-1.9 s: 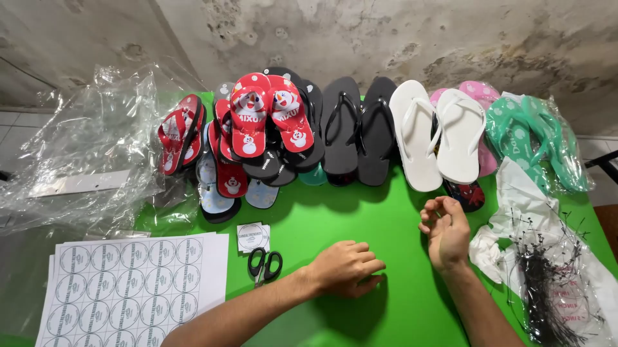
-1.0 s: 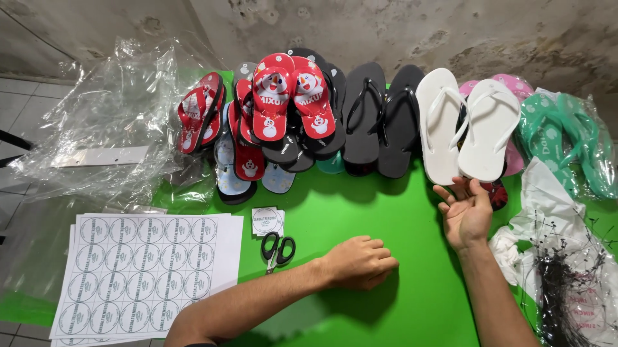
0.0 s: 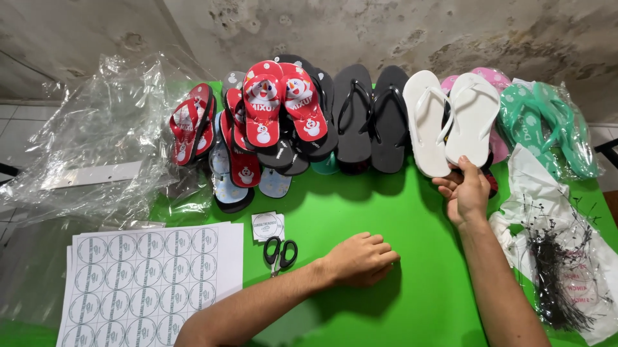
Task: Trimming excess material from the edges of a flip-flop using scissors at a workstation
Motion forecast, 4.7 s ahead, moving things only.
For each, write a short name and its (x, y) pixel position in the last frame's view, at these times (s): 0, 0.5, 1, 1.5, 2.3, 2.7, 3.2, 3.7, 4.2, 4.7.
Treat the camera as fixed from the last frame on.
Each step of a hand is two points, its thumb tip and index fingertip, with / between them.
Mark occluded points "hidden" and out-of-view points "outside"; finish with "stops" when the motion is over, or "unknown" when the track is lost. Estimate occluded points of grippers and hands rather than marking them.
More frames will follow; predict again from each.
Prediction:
white flip-flop: (428, 123) (440, 138) (446, 193) (434, 179) (385, 217) (330, 242) (335, 252) stops
white flip-flop: (471, 120) (522, 123) (560, 167) (478, 173) (430, 205) (396, 245) (389, 258) stops
black Spider-Man flip-flop: (488, 181) (488, 181) (488, 181) (488, 181) (488, 181) (488, 181) (488, 181) (486, 196) (468, 179) (515, 130)
red Mixue snowman flip-flop: hidden (436, 182) (436, 182) (436, 182) (436, 182) (436, 182) (436, 182) (436, 182) (423, 188) (459, 142)
left hand: (387, 267)/(388, 261) (405, 344)/(410, 343) (386, 283)/(396, 277) (416, 251)/(428, 215) (392, 241)/(387, 209) (327, 254)/(324, 235) (327, 265)/(312, 255) (309, 274)/(302, 274) (316, 270)/(312, 272) (312, 269)/(308, 271)
right hand: (461, 159)/(455, 161) (481, 174)/(474, 178) (500, 240)/(493, 218) (477, 223)/(459, 212) (436, 282)/(427, 264) (427, 311)/(410, 303) (453, 272)/(447, 262) (452, 196)/(453, 184) (432, 177)/(440, 165) (477, 126)/(479, 126)

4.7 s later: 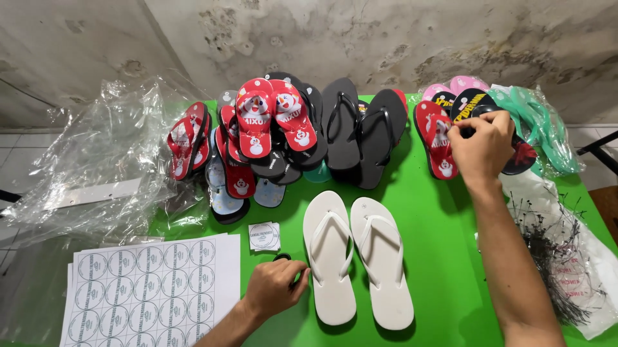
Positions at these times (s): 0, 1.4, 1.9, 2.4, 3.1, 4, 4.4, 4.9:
white flip-flop: (329, 256) (329, 256) (329, 256) (329, 256) (329, 256) (324, 246) (336, 212) (344, 192)
black-handled scissors: (286, 266) (286, 266) (286, 266) (292, 279) (418, 243) (390, 214) (397, 229) (403, 225)
black Spider-Man flip-flop: (489, 127) (446, 112) (453, 124) (452, 129) stops
red Mixue snowman flip-flop: (436, 140) (420, 133) stops
left hand: (308, 271)/(304, 273) (311, 268)/(305, 271) (289, 289)/(277, 280) (271, 311)/(267, 289) (372, 255)/(373, 236) (308, 221)/(304, 201) (315, 199)/(297, 169) (371, 234)/(361, 218)
right hand: (457, 127)/(459, 126) (429, 128)/(445, 103) (439, 148)/(457, 117) (434, 183)/(432, 175) (387, 283)/(373, 265) (376, 233)/(371, 205) (369, 262)/(370, 229) (373, 240)/(381, 218)

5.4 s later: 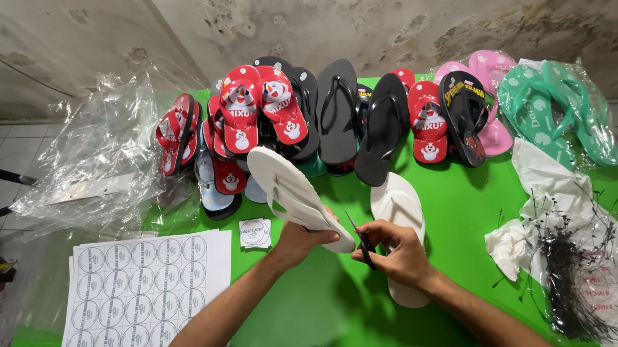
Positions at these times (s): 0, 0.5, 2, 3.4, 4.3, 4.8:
white flip-flop: (299, 200) (294, 204) (298, 208) (304, 208) (301, 208) (303, 214)
black-handled scissors: (362, 241) (381, 225) (355, 245) stops
right hand: (354, 259)/(356, 231) (378, 244)/(380, 227) (355, 264)/(359, 240) (351, 268)/(354, 241) (354, 268)/(361, 242) (355, 265)/(358, 245)

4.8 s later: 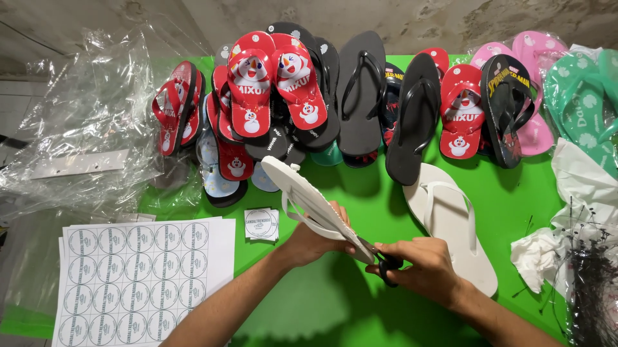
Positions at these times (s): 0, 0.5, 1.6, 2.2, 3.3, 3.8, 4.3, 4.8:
left hand: (357, 251)/(343, 231) (360, 253)/(346, 234) (357, 252)/(344, 234) (357, 254)/(345, 235) (362, 260)/(353, 242) (360, 254)/(348, 236) stops
right hand: (372, 270)/(378, 250) (369, 275)/(377, 247) (369, 282)/(378, 247) stops

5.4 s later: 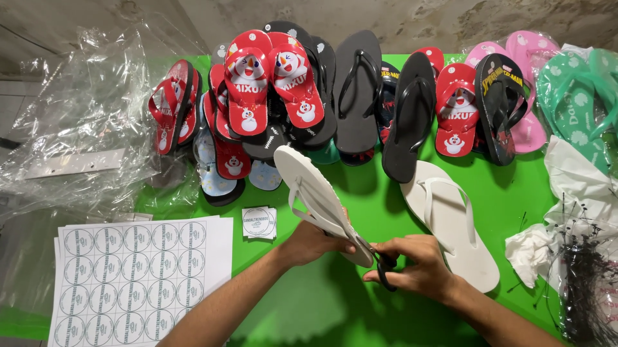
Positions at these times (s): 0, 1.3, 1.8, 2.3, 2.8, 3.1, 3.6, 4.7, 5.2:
white flip-flop: (321, 204) (322, 206) (323, 206) (325, 207) (322, 205) (322, 202) (301, 195) (313, 200) (310, 200)
left hand: (357, 248)/(347, 235) (358, 249)/(346, 237) (359, 249)/(345, 237) (359, 250)/(350, 239) (357, 247)/(348, 234) (355, 245)/(350, 227) (339, 231)/(323, 220) (353, 240)/(344, 224) (351, 238)/(340, 224)

